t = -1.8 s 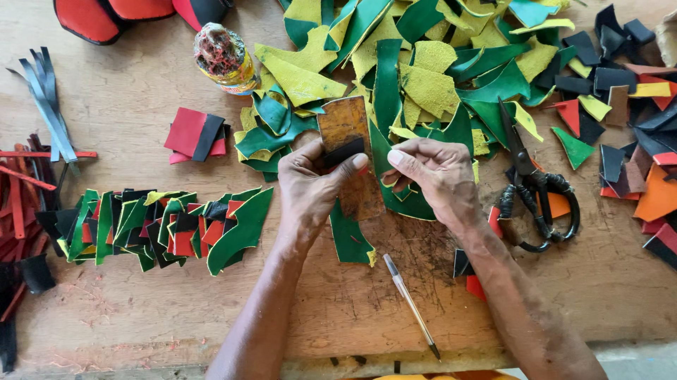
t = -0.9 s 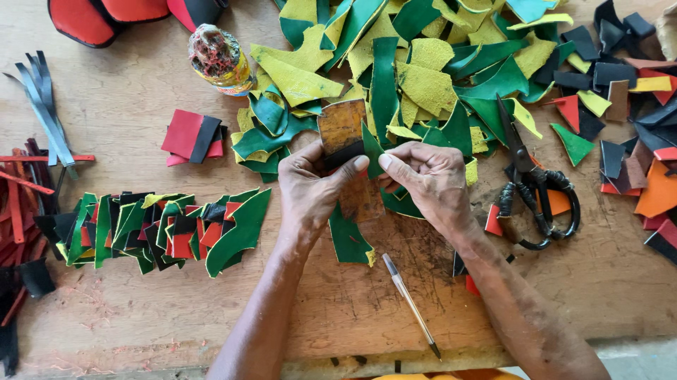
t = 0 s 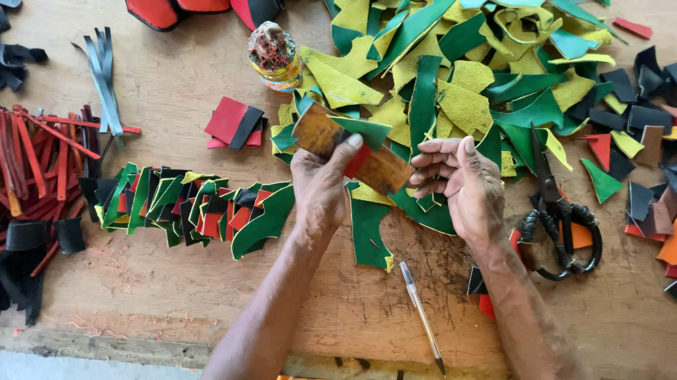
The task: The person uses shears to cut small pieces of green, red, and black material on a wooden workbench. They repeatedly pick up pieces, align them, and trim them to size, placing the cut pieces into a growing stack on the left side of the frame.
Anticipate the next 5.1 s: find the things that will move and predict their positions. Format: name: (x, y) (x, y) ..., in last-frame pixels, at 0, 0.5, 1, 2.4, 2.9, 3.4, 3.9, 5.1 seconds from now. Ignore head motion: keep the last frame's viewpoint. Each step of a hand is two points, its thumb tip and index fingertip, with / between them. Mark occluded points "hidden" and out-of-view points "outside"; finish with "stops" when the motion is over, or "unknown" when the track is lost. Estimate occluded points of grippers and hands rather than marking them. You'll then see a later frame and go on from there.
brown rectangular template: (351, 150) (347, 150) (372, 162) (399, 178) (409, 169) (410, 167) (409, 162) (415, 157)
red and black leather patch: (353, 154) (349, 154) (371, 167) (395, 179) (405, 170) (405, 169) (406, 159) (411, 155)
small green leather triangle: (363, 130) (353, 127) (392, 150) (422, 164) (432, 160) (434, 158) (433, 152) (438, 146)
left hand: (355, 141)/(346, 128) (347, 136)/(334, 122) (382, 158)/(373, 142) (361, 138)/(386, 151) (393, 177)/(393, 152) (395, 174)/(391, 151) (404, 169)/(388, 158) (397, 163)/(392, 145)
right hand: (473, 136)/(425, 143) (472, 135)/(423, 141) (451, 155)/(433, 145) (417, 182)/(420, 162) (425, 176)/(428, 158) (424, 174)/(429, 156) (424, 168)/(430, 152) (430, 163)/(434, 148)

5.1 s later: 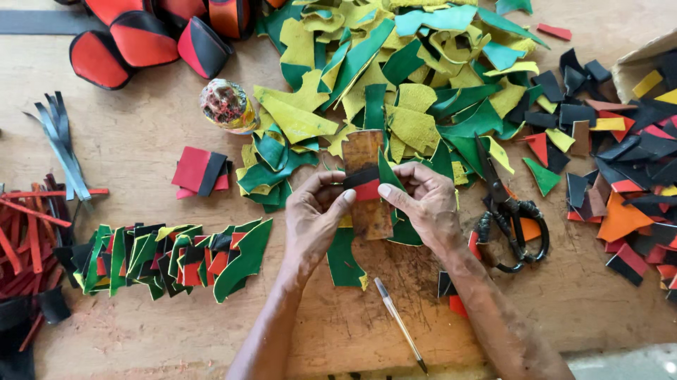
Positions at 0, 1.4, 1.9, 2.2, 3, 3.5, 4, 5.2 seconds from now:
brown rectangular template: (368, 185) (365, 184) (363, 182) (364, 182) (352, 182) (368, 195) (361, 190) (358, 193)
red and black leather patch: (364, 184) (355, 192) (354, 185) (358, 188) (347, 187) (359, 196) (355, 191) (352, 194)
small green leather triangle: (387, 172) (385, 173) (376, 180) (375, 180) (402, 180) (380, 192) (375, 189) (373, 191)
left hand: (352, 193)/(346, 176) (348, 178)/(334, 160) (350, 190)/(348, 173) (356, 193)/(351, 178) (343, 188)/(342, 174) (356, 198)/(356, 187) (353, 193)/(350, 183) (352, 196)/(348, 187)
right hand: (383, 189)/(385, 174) (381, 189)/(381, 174) (384, 187)/(384, 173) (380, 184)/(387, 181) (407, 177)/(408, 167) (383, 189)/(389, 166) (387, 187)/(387, 165) (378, 191)/(380, 166)

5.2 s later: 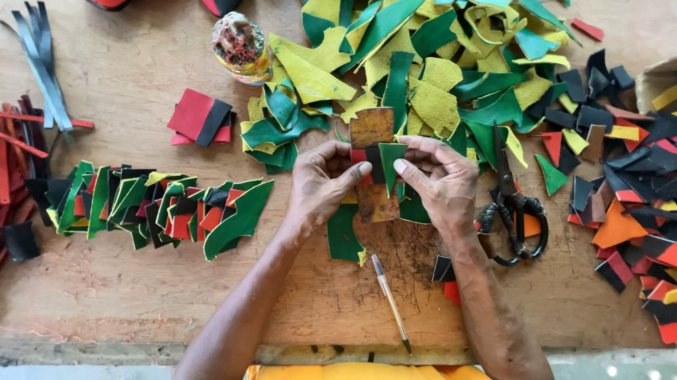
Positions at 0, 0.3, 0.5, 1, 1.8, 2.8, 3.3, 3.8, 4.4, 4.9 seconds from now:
brown rectangular template: (374, 165) (377, 164) (377, 164) (369, 168) (352, 158) (361, 159) (333, 139) (335, 143) (304, 127) (309, 128)
red and black leather patch: (367, 165) (367, 164) (365, 165) (358, 166) (342, 157) (351, 163) (322, 145) (326, 149) (297, 135) (302, 137)
small green leather triangle: (391, 164) (392, 163) (388, 164) (383, 169) (367, 154) (402, 167) (487, 139) (426, 172) (401, 143) (385, 124)
left hand: (367, 167)/(364, 156) (364, 166)/(364, 155) (366, 165)/(365, 156) (372, 164)/(368, 156) (354, 152)/(352, 143) (363, 163)/(361, 149) (332, 138)/(325, 126) (335, 144)/(330, 123) (301, 131)/(291, 116) (307, 133)/(298, 115)
right hand: (397, 164)/(403, 138) (398, 163)/(403, 137) (396, 164)/(400, 138) (407, 158)/(394, 142) (435, 142)/(420, 136) (419, 156)/(420, 145) (511, 133)/(513, 122) (437, 158)/(432, 146) (416, 131)/(414, 120) (405, 122)/(405, 119)

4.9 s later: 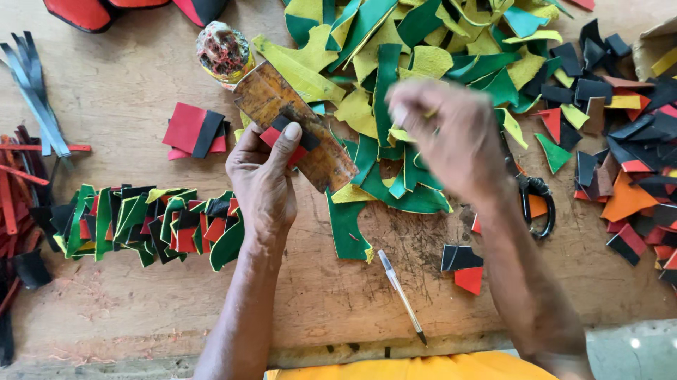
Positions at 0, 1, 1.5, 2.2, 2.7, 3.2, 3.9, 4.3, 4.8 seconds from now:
brown rectangular template: (295, 127) (342, 143) (344, 148) (358, 159) (352, 154) (351, 155) (324, 143) (324, 143) (344, 153)
red and black leather patch: (289, 136) (327, 149) (332, 152) (344, 165) (339, 164) (340, 165) (316, 147) (317, 147) (333, 155)
small green leather triangle: (373, 115) (333, 78) stops
rounded fan-shaped green leather piece: (435, 153) (438, 149) (436, 145) (381, 159) (379, 157) (375, 158) (346, 129) (347, 129) (367, 145)
left hand: (294, 132)/(283, 114) (337, 144)/(331, 128) (342, 148)/(335, 136) (360, 163)/(358, 148) (358, 160)/(354, 153) (357, 160)/(352, 151) (329, 138)/(324, 125) (330, 137)/(324, 126) (350, 152)/(345, 141)
right hand: (391, 111)/(391, 108) (422, 169)/(451, 128) (439, 147)/(442, 123) (386, 153)/(384, 134) (383, 163)/(384, 130) (382, 147)/(378, 128) (438, 117)/(404, 118) unknown

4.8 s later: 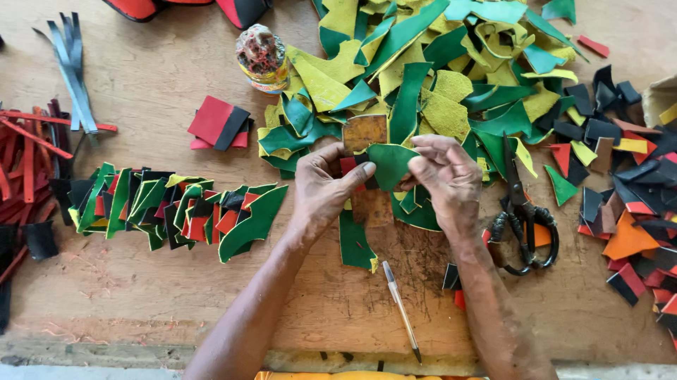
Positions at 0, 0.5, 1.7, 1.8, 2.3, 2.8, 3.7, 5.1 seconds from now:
brown rectangular template: (368, 169) (377, 175) (384, 166) (379, 171) stops
red and black leather patch: (354, 169) (359, 177) (372, 177) (373, 173) (378, 153) hidden hidden hidden
rounded fan-shaped green leather piece: (389, 164) (392, 171) (417, 166) (406, 171) (373, 177) (358, 160) (363, 164) (367, 176)
black shears: (519, 208) (519, 208) (519, 208) (519, 208) (526, 205) (534, 213) (415, 237) (480, 182)
left hand: (371, 168)/(367, 158) (377, 173)/(378, 161) (398, 185)/(386, 155) (405, 192)/(395, 170) (387, 184)/(382, 172) (377, 169)/(371, 154) (385, 175)/(375, 159) (374, 183)/(353, 145)
right hand: (417, 162)/(415, 145) (409, 169)/(409, 146) (421, 170)/(433, 154) (411, 175)/(424, 163) (498, 234)/(529, 218) (523, 248)/(532, 229) (401, 261)/(410, 248) (455, 215)/(472, 186)

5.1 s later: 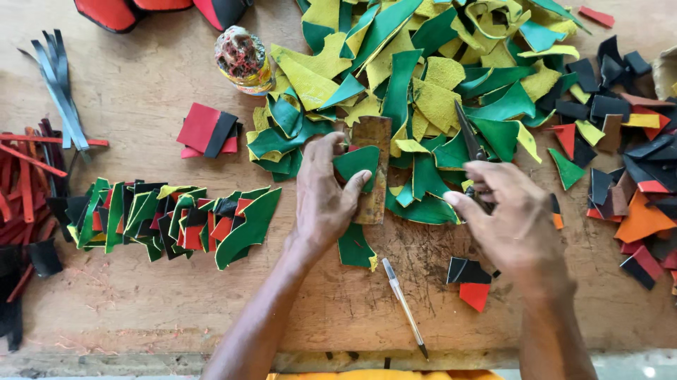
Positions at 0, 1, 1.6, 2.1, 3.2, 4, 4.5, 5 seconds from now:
brown rectangular template: (369, 169) (369, 169) (369, 169) (369, 169) (369, 169) (372, 152) (392, 165) (384, 160)
rounded fan-shaped green leather piece: (359, 166) (270, 209) (262, 209) stops
black shears: (476, 164) (492, 174) (512, 173) (485, 138) (459, 138) stops
orange and black leather patch: (555, 213) (555, 213) (555, 213) (555, 213) (537, 210) (420, 176) (387, 167) (375, 158)
left hand: (367, 173)/(342, 135) (278, 220)/(259, 191) (329, 209)/(308, 169) (478, 228)/(523, 188) (500, 243)/(517, 223) (378, 155)/(370, 133) (390, 177)/(382, 144) (376, 166)/(358, 138)
right hand: (453, 200)/(471, 168) (357, 210)/(353, 196) (504, 208)/(526, 182) (494, 207)/(492, 184) (563, 209)/(570, 194) (447, 176)/(444, 150) (417, 160)/(421, 136) (440, 192)/(472, 174)

